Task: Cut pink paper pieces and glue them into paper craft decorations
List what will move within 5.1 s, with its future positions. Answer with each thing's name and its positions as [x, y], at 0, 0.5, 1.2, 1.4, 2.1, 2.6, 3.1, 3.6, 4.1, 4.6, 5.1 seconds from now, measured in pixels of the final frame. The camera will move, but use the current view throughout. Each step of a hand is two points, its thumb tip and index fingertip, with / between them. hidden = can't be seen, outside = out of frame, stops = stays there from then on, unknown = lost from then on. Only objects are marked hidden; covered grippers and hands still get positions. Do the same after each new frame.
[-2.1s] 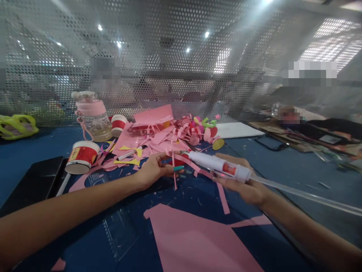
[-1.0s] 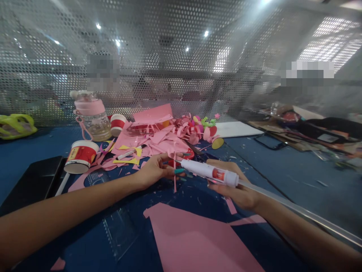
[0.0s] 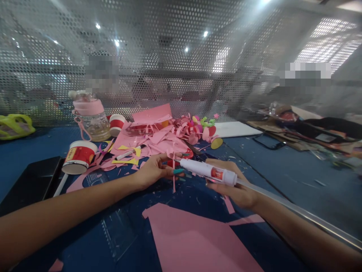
white hot glue gun: [212, 172] [216, 172] [224, 165] [220, 163] [233, 175] stops
pink paper stick with attached strip: [174, 165] [174, 164] [170, 157] [171, 157] stops
left hand: [183, 174]/[183, 156] [182, 172]/[182, 155] [176, 159]/[172, 146] [177, 162]/[175, 149] [178, 166]/[179, 150] [178, 165]/[178, 148] [178, 165]/[177, 147] [177, 162]/[176, 146] [178, 162]/[176, 148] [179, 162]/[178, 152] [181, 166]/[178, 159]
right hand: [209, 183]/[215, 183] [211, 179]/[215, 181] [235, 177]/[231, 170] [221, 167]/[218, 154] [194, 163]/[198, 168] [188, 156]/[186, 155] [189, 157]/[187, 160] [186, 164]/[184, 163] [190, 157]/[186, 156] [182, 156]/[182, 154] [182, 156]/[182, 155]

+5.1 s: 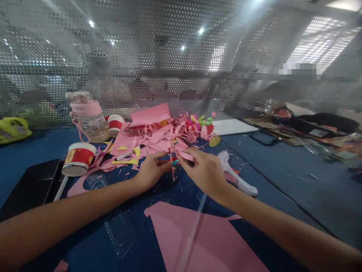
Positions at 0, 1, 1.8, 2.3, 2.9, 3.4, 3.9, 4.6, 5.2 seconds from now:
pink paper stick with attached strip: [173, 157] [173, 155] [173, 153] [172, 156] [169, 152] [172, 157] [177, 163] stops
left hand: [180, 165]/[178, 158] [178, 165]/[176, 160] [178, 168]/[180, 165] [178, 166]/[181, 153] [175, 155]/[172, 141] [178, 165]/[178, 151] [179, 169]/[173, 140] [167, 151]/[158, 149] [177, 157]/[168, 154]
right hand: [182, 155]/[182, 154] [178, 161]/[174, 162] [173, 164]/[174, 165] [171, 174]/[174, 164] [179, 166]/[182, 157] [170, 175]/[170, 180] [172, 174]/[172, 178] [175, 168]/[179, 174] [175, 170]/[179, 174]

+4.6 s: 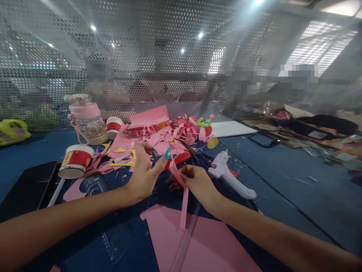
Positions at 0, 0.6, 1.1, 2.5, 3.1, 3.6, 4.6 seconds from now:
left hand: [163, 153]/[154, 151] [173, 160]/[165, 156] [175, 157]/[165, 150] [174, 157]/[162, 151] [173, 155]/[162, 150] [174, 160]/[166, 145] [175, 157]/[169, 142]

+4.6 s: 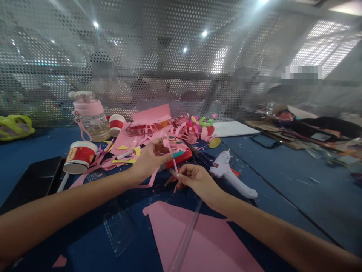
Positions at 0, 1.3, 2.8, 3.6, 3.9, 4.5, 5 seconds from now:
left hand: [179, 155]/[173, 140] [181, 158]/[174, 160] [181, 158]/[176, 143] [169, 141]/[173, 143] [169, 143]/[169, 137] [178, 158]/[176, 151] [179, 155]/[176, 159]

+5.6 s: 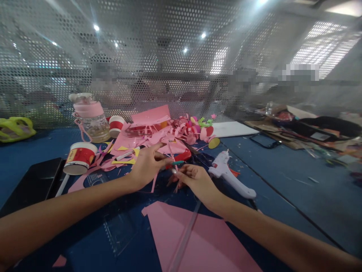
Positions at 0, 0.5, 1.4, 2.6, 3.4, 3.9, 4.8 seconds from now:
white hot glue gun: [226, 171] [226, 171] hidden [212, 170] [209, 171] stops
pink paper stick with attached strip: [173, 160] [172, 162] [165, 161] [172, 165] stops
left hand: [175, 159]/[170, 147] [180, 163]/[171, 162] [171, 153]/[162, 162] [181, 166]/[174, 172] [183, 171]/[172, 172] stops
right hand: [172, 171]/[177, 177] [170, 175]/[174, 181] [207, 159]/[209, 152] [204, 177]/[201, 180] [201, 178]/[202, 181] [200, 177]/[204, 182] [200, 180]/[207, 184]

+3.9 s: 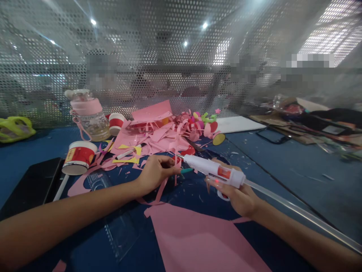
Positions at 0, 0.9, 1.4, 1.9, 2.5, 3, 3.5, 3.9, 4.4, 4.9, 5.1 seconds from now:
white hot glue gun: [217, 171] [217, 171] [216, 172] [218, 171] [216, 171] [216, 172] [216, 170] [217, 170] [216, 171] [221, 155] [217, 158]
left hand: [187, 170]/[174, 171] [186, 168]/[173, 172] [186, 169]/[174, 171] [186, 168]/[174, 172] [185, 169]/[174, 172] [184, 169]/[175, 171] [184, 168]/[172, 172] [184, 168]/[174, 172] [185, 168]/[175, 171] [184, 164]/[173, 169] [182, 162]/[171, 169]
right hand: [207, 177]/[211, 182] [207, 180]/[214, 184] [208, 180]/[215, 185] [208, 180]/[209, 186] [207, 179]/[206, 184] [207, 180]/[209, 189] [206, 177]/[207, 182] [207, 178]/[208, 184] [208, 178]/[209, 187] [220, 163]/[221, 165] [224, 165]/[225, 162]

